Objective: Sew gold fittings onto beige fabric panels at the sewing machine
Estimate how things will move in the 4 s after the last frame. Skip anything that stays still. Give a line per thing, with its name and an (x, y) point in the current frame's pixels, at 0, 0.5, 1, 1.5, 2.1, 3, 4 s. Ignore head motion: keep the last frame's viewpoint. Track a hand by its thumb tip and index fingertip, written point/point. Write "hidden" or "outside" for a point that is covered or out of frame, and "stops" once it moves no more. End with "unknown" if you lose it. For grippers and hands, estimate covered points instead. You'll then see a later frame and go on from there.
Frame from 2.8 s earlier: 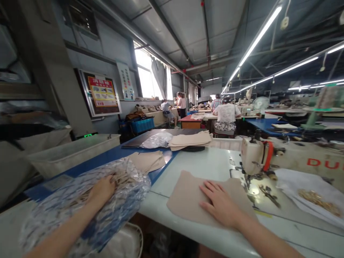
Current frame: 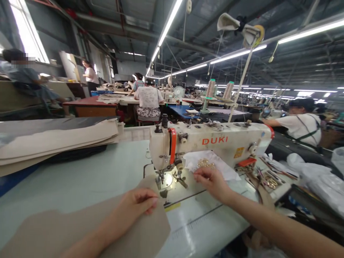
gold metal ring fitting: hidden hidden hidden (197, 164) (162, 191) (159, 196) (159, 191)
left hand: (157, 199)/(157, 204) (161, 196)/(158, 203) (161, 195)/(159, 201) (160, 196)/(159, 201) (156, 197)/(156, 198) (157, 196)/(153, 199) (155, 194)/(150, 197)
right hand: (194, 175)/(193, 178) (199, 164)/(199, 167) (199, 164)/(197, 167) (195, 163)/(195, 164) (163, 194)/(162, 194) (158, 198)/(161, 196) (160, 195)/(158, 193)

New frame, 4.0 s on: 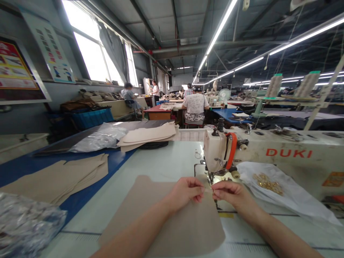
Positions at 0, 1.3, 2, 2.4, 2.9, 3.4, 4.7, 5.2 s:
beige fabric panel: (164, 216) (164, 216) (164, 216) (164, 216) (164, 216) (164, 216) (164, 216) (158, 232)
gold metal ring fitting: (212, 188) (211, 187) (206, 194) (206, 194) (210, 193) (208, 193) (207, 192) (202, 192)
left hand: (209, 190)/(204, 191) (208, 182)/(206, 188) (204, 199)/(202, 198) (202, 196)/(202, 197) (208, 194)/(204, 192) (207, 192)/(203, 190) (203, 185)/(204, 185) (197, 202)/(200, 190)
right hand: (214, 193)/(211, 190) (213, 190)/(213, 188) (207, 200)/(208, 196) (209, 197)/(211, 199) (213, 194)/(215, 197) (211, 192)/(211, 189) (214, 196)/(213, 198) (210, 196)/(211, 198)

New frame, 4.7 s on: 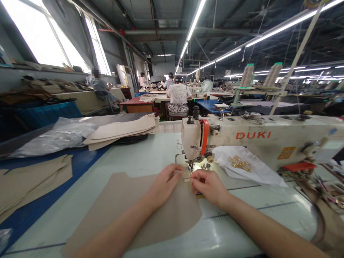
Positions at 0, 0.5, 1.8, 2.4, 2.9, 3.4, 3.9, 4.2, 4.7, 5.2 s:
beige fabric panel: (138, 210) (132, 227) (138, 228) (139, 220) (142, 216) (142, 216) (142, 215) (142, 215) (140, 219) (150, 203)
small beige fabric strip: (187, 179) (183, 180) (189, 183) (188, 182) (189, 181) (189, 181) (189, 181) (189, 181) (188, 180) (192, 171)
left hand: (181, 175)/(183, 174) (177, 191)/(180, 180) (184, 182)/(187, 188) (186, 183)/(187, 189) (188, 181)/(188, 188) (188, 181)/(189, 186) (188, 180)/(188, 186) (188, 181)/(189, 186) (187, 184)/(191, 185) (191, 175)/(195, 176)
right hand: (192, 183)/(191, 185) (189, 183)/(189, 186) (203, 202)/(197, 200) (191, 200)/(191, 201) (192, 199)/(190, 203) (192, 199)/(191, 203) (192, 199)/(191, 202) (192, 199)/(191, 202) (191, 193)/(191, 195) (194, 184)/(195, 186)

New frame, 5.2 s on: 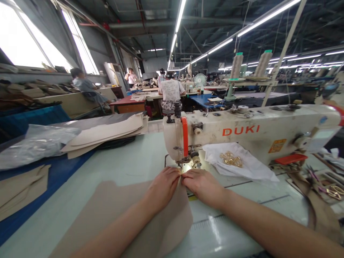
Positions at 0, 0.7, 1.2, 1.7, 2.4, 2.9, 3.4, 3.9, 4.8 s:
beige fabric panel: (131, 216) (133, 212) (134, 212) (131, 217) (128, 217) (133, 212) (132, 214) (113, 244) (64, 100)
small beige fabric strip: (181, 173) (182, 172) (182, 172) (181, 173) (181, 174) (181, 172) (181, 172) (175, 185) hidden
left hand: (180, 178)/(184, 178) (178, 175)/(184, 174) (178, 175)/(184, 174) (178, 176)/(184, 175) (178, 178)/(183, 177) (178, 176)/(183, 174) (179, 175)/(184, 174) (169, 191)/(175, 185) (23, 113)/(40, 107)
right hand: (183, 187)/(185, 188) (184, 183)/(183, 184) (184, 183)/(183, 184) (185, 184)/(182, 184) (186, 185)/(185, 186) (185, 183)/(183, 181) (185, 183)/(183, 183) unknown

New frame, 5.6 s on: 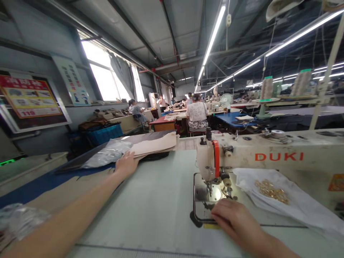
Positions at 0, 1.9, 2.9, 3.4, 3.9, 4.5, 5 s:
beige fabric panel: (75, 189) (82, 206) (159, 236) (158, 227) stops
left hand: (137, 159)/(134, 154) (130, 190)/(136, 187) (164, 235)/(167, 214) outside (14, 246)/(11, 256) (2, 241)/(2, 253) outside
right hand: (215, 214)/(214, 222) (216, 213)/(214, 220) (206, 252)/(198, 228) (209, 245)/(201, 230) stops

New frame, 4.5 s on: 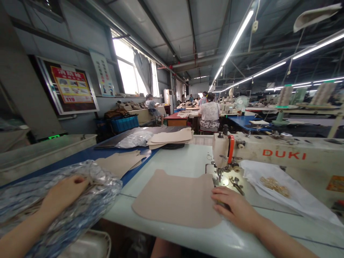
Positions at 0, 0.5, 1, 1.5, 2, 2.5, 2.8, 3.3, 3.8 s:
small beige fabric strip: (88, 181) (87, 180) (110, 161) (217, 183) stops
left hand: (87, 178)/(85, 186) (88, 177)/(86, 181) (114, 164)/(112, 161) (220, 179)/(217, 176) (217, 174)/(218, 176) (218, 182)/(215, 183) (217, 180)/(216, 180) stops
right hand: (216, 206)/(210, 200) (216, 207)/(210, 199) (216, 206)/(210, 200) (221, 187)/(216, 185) (221, 183)/(218, 183) (223, 188)/(220, 186) (263, 177)/(259, 179) stops

